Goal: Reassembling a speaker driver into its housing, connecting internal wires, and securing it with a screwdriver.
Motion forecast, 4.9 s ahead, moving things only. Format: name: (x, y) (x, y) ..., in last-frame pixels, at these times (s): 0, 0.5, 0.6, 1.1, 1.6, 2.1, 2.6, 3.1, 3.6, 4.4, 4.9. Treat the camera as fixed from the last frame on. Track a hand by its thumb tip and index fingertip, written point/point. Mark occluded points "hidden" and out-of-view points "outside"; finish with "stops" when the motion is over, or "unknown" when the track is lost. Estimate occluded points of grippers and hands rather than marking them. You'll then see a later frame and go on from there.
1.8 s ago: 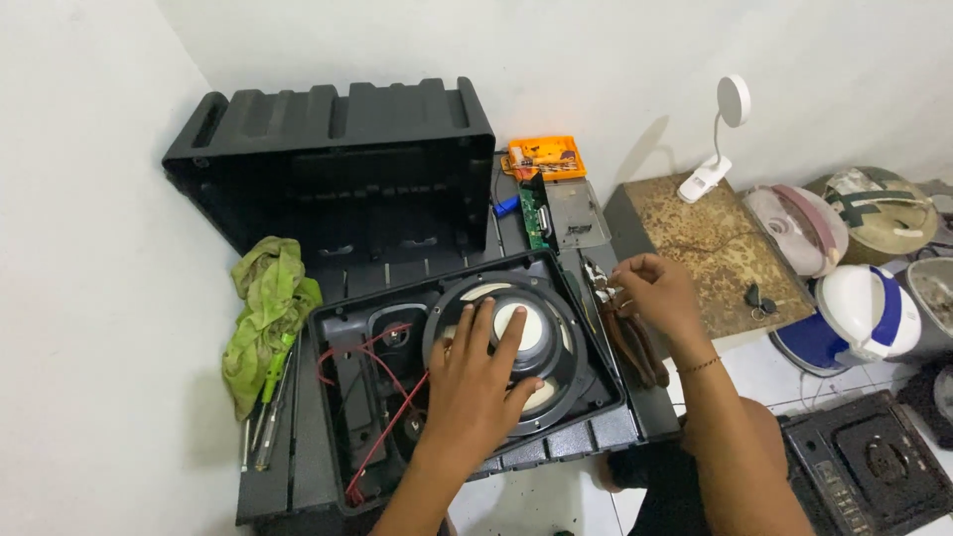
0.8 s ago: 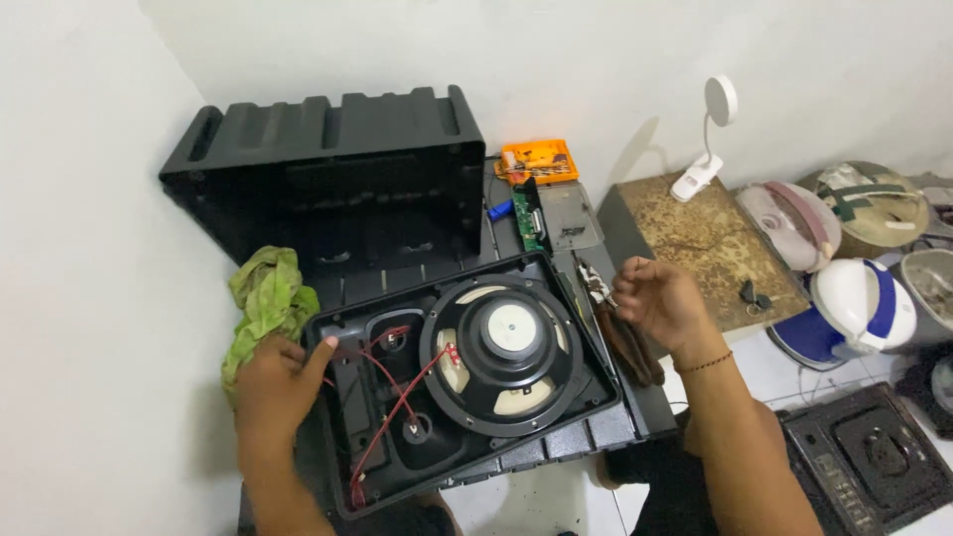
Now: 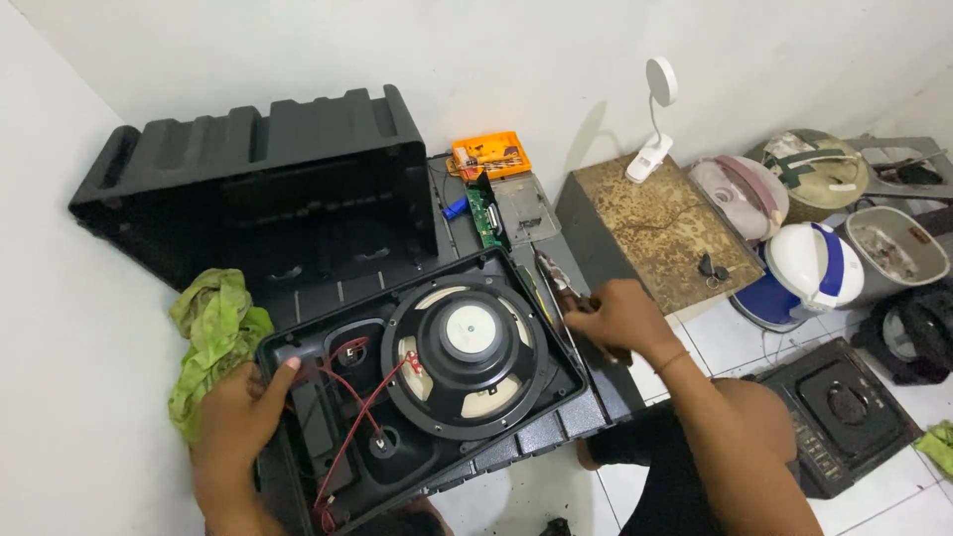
black speaker panel with driver: (423, 387) (419, 386) (417, 386) (428, 381) (421, 365) (418, 362) (412, 372) (416, 373) stops
brown-handled pliers: (579, 307) (661, 256) (655, 261) (655, 258) (599, 282) stops
left hand: (292, 365)/(271, 404) (273, 365)/(260, 379) (271, 367)/(254, 374) (279, 358)/(278, 372) (273, 351)/(271, 364) (270, 338)/(281, 361) (272, 350)/(285, 363) (278, 350)/(285, 368) stops
right hand: (568, 320)/(595, 324) (646, 268)/(678, 275) (651, 278)/(672, 294) (653, 280)/(668, 282) (625, 264)/(601, 264) (529, 355)/(515, 346) (436, 439)/(412, 428) (434, 437)/(404, 424) stops

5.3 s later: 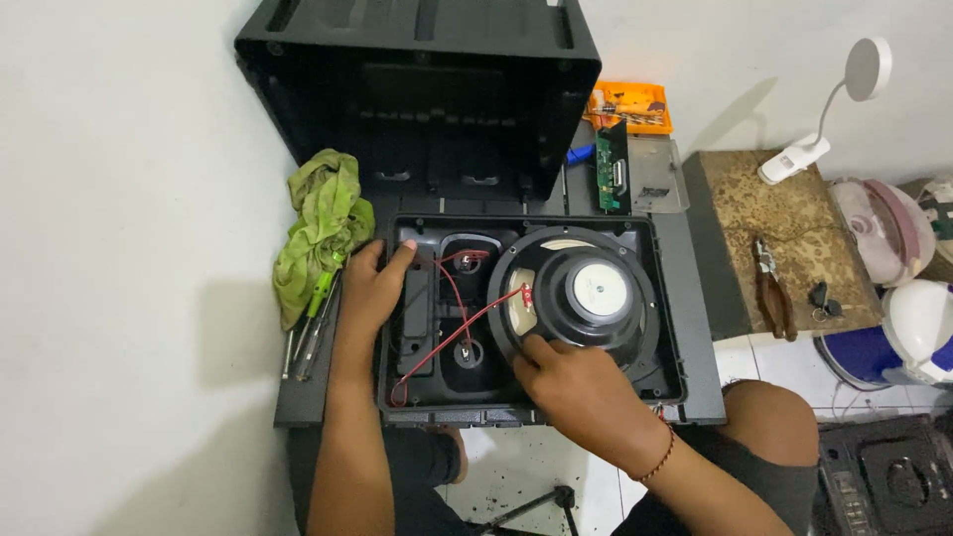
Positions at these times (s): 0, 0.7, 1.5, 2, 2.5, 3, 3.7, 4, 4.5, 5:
green and yellow screwdriver: hidden hidden hidden hidden hidden (661, 257) (786, 242) (595, 302) (581, 303) (570, 323)
left hand: (407, 248)/(406, 266) (409, 248)/(391, 249) (408, 248)/(401, 266) (405, 243)/(405, 251) (407, 245)/(403, 248) (405, 251)/(406, 257) (410, 249)/(391, 276) (408, 251)/(407, 267) (411, 248)/(408, 250) (410, 248)/(406, 249)
right hand: (537, 376)/(528, 361) (545, 386)/(521, 361) (525, 381)/(515, 353) (680, 280)/(686, 270) (664, 273)/(663, 268) (659, 274)/(665, 273) (816, 246)/(783, 215) (584, 327)/(592, 274) (570, 323)/(580, 266) (553, 350)/(576, 284)

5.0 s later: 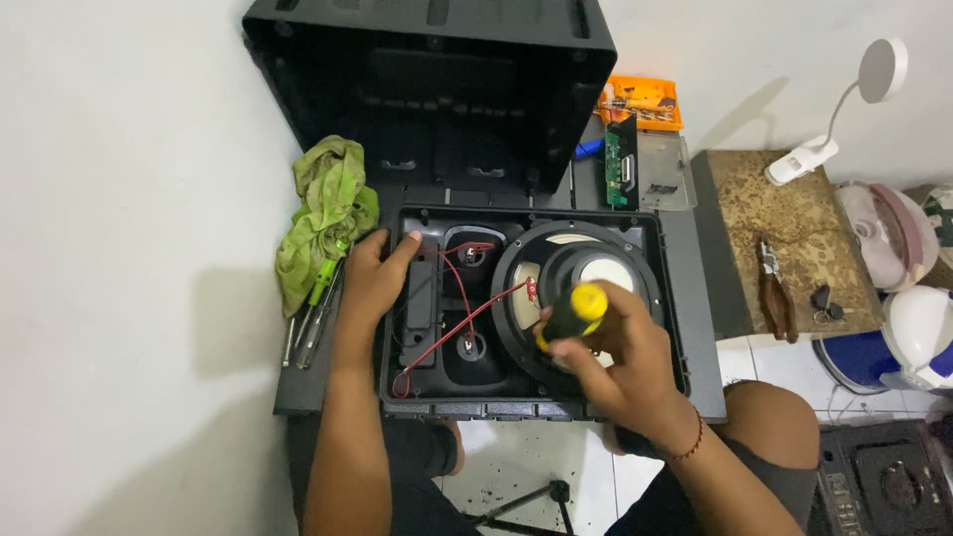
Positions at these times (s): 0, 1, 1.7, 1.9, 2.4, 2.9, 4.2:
green and yellow screwdriver: (570, 317) (560, 329) (564, 335) (556, 336) (556, 338) (559, 339) (555, 346)
left hand: (410, 239)/(406, 239) (407, 238)/(409, 246) (405, 236)/(408, 239) (404, 239)/(401, 254) (403, 238)/(399, 252) (407, 242)/(407, 251) (404, 243)/(407, 259)
right hand: (553, 344)/(578, 279) (568, 345)/(560, 290) (562, 339)/(558, 301) (581, 340)/(554, 310) (540, 363)/(547, 310) (572, 356)/(561, 309) (572, 368)/(549, 320)

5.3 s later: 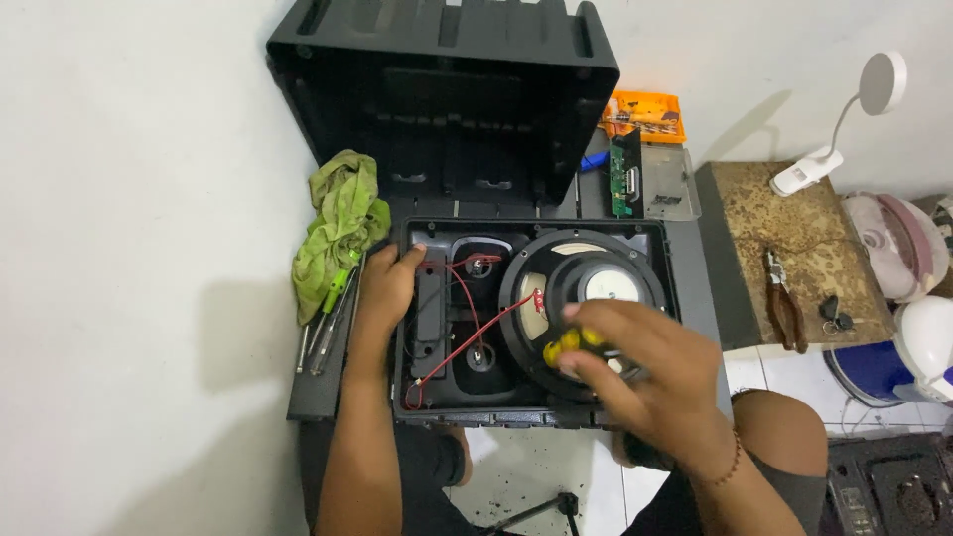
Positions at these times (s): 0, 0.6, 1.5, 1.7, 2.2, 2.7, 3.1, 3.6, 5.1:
green and yellow screwdriver: (569, 345) (581, 333) (575, 340) (570, 359) (567, 351) (571, 351) (562, 364) (566, 362) (558, 363)
right hand: (560, 362)/(574, 317) (563, 352)/(579, 300) (559, 360)/(570, 299) (581, 383)/(563, 335) (557, 371)/(565, 323) (554, 366)/(572, 326) (564, 388)/(549, 343) (566, 384)/(551, 338) (571, 383)/(536, 346)

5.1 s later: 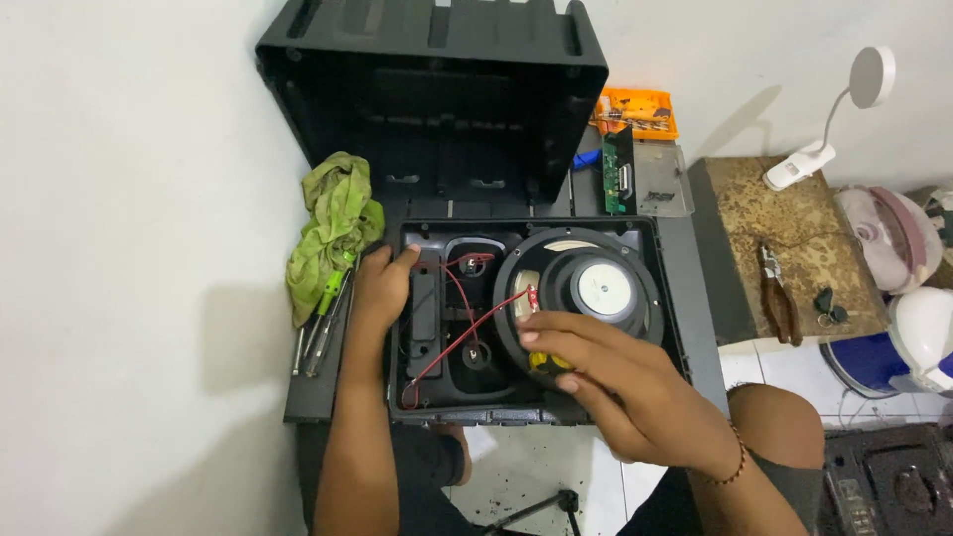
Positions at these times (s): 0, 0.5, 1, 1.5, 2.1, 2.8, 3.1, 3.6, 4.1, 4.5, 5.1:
green and yellow screwdriver: (548, 359) (560, 353) (561, 357) (561, 354) (564, 349) (560, 358) (564, 349) (557, 354) (560, 374) (559, 360) (622, 340)
right hand: (562, 379)/(526, 343) (567, 373)/(551, 316) (547, 371)/(557, 317) (552, 368)/(557, 317) (550, 366)/(563, 300) (570, 375)/(539, 317) (551, 364)/(564, 322) (546, 368)/(554, 328) (570, 402)/(532, 350) (555, 379)/(548, 346) (623, 353)/(656, 280)

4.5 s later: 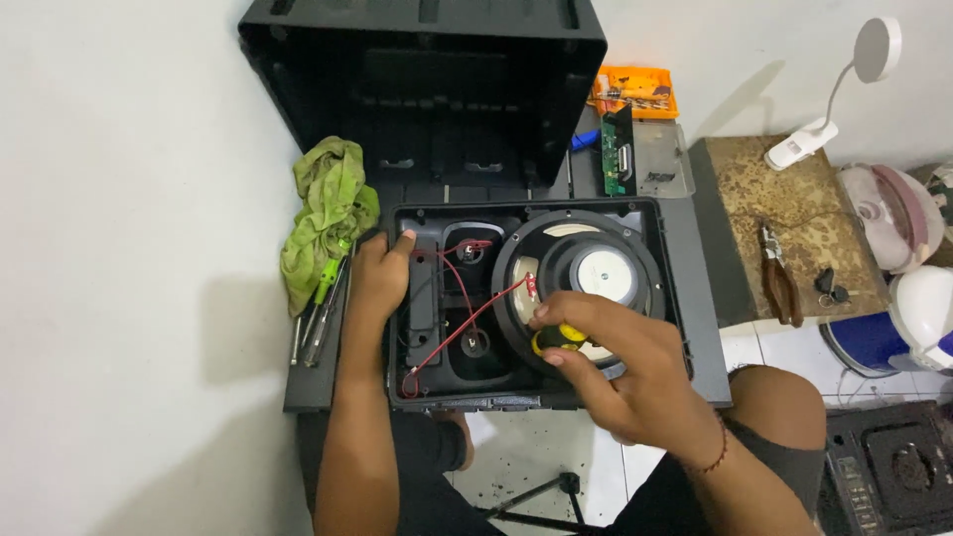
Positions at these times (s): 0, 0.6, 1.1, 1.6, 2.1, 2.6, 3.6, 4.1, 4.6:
green and yellow screwdriver: (555, 338) hidden (766, 264) (703, 266) (711, 260) stops
right hand: (552, 358)/(544, 325) (621, 330)/(654, 254) (707, 238)/(720, 223) (674, 256)/(679, 236) (677, 259)/(689, 242) (712, 169)/(705, 157) (689, 148)/(682, 139) (581, 214)/(571, 211) (515, 227)/(510, 226)

